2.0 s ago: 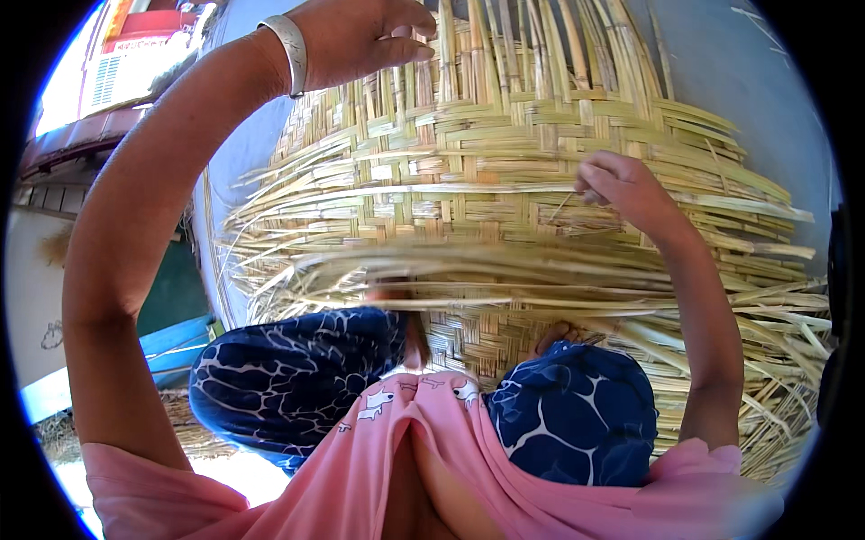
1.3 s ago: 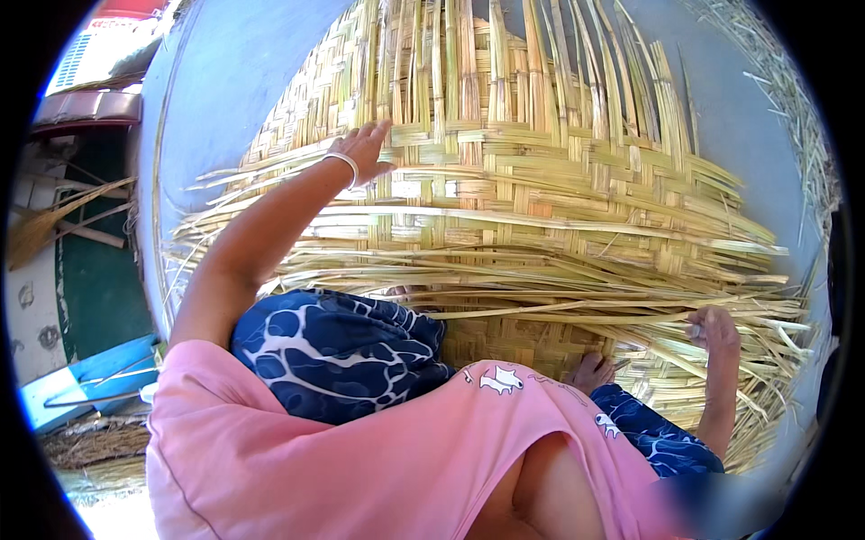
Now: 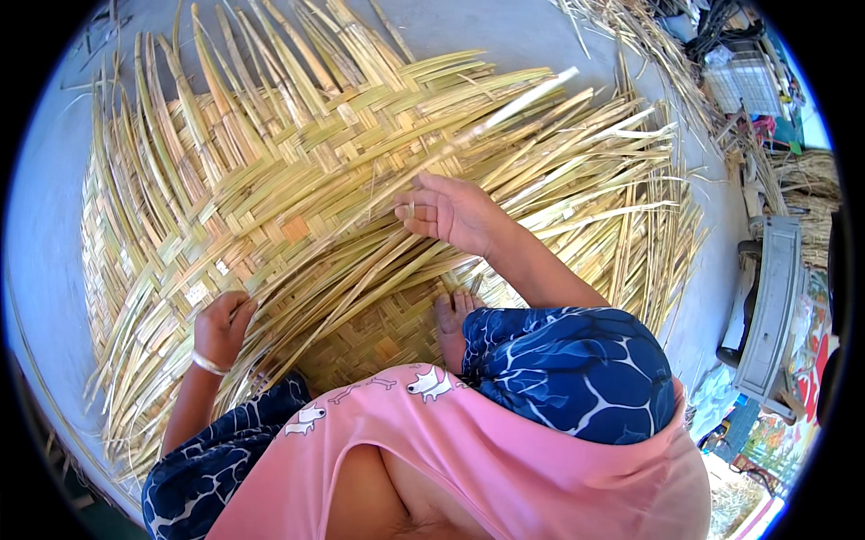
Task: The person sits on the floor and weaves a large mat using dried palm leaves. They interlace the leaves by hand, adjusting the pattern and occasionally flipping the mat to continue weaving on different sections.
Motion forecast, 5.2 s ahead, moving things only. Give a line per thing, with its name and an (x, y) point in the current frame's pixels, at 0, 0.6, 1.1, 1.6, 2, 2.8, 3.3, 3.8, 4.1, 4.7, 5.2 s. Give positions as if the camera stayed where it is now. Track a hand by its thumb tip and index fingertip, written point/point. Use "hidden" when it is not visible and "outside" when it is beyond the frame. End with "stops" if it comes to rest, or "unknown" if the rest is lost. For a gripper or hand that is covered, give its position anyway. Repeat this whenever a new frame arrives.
long dried palm leaf strip: (392, 188) (355, 179) (315, 184) (241, 172) (107, 225) (123, 215) (111, 232) (98, 247) (92, 240) (102, 247) (115, 243)
left hand: (250, 304)/(244, 302) (200, 332)/(196, 308) (166, 332)/(158, 341) (178, 274)/(200, 289) (116, 241)/(122, 237) (139, 223)/(144, 230) (117, 235)/(122, 229) (94, 241)/(110, 233) (94, 233)/(108, 217) (94, 232)/(111, 209) (104, 224)/(118, 209)
right hand: (426, 172)/(410, 186) (457, 108)/(451, 115) (466, 92)/(466, 96) (322, 85)/(308, 96) (236, 123)/(251, 137) (158, 176)/(172, 172) (143, 202)/(155, 187) (146, 184)/(155, 164) (120, 190)/(124, 177) (134, 193)/(144, 178) (132, 197)/(138, 175)

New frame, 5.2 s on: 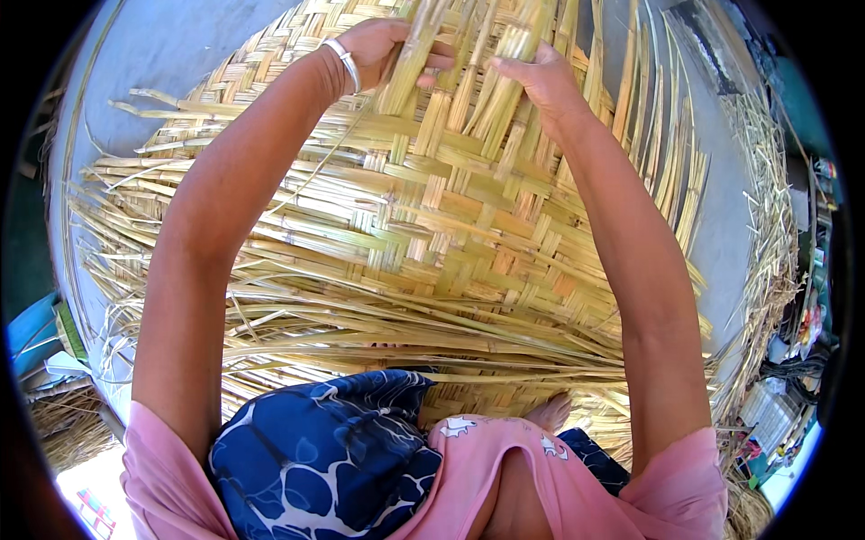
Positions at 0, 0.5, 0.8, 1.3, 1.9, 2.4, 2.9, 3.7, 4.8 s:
long dried palm leaf strip: (399, 50) (390, 44) (389, 61) (383, 68) (424, 44) (448, 18) (409, 15) (406, 11) (335, 48)
left hand: (423, 23)/(441, 33) (397, 52)/(407, 52) (397, 75)/(406, 76) (397, 75)/(400, 77) (481, 76)/(482, 69) (500, 67)/(495, 66) (484, 66)/(475, 58) (484, 70)/(476, 66) (464, 90)/(449, 72)
right hand: (490, 60)/(502, 48) (481, 82)/(513, 67) (470, 103)/(501, 90) (466, 103)/(487, 87) (468, 106)/(495, 93) (472, 110)/(478, 103) (467, 107)/(491, 108) (471, 113)/(482, 101) (464, 122)/(494, 95)

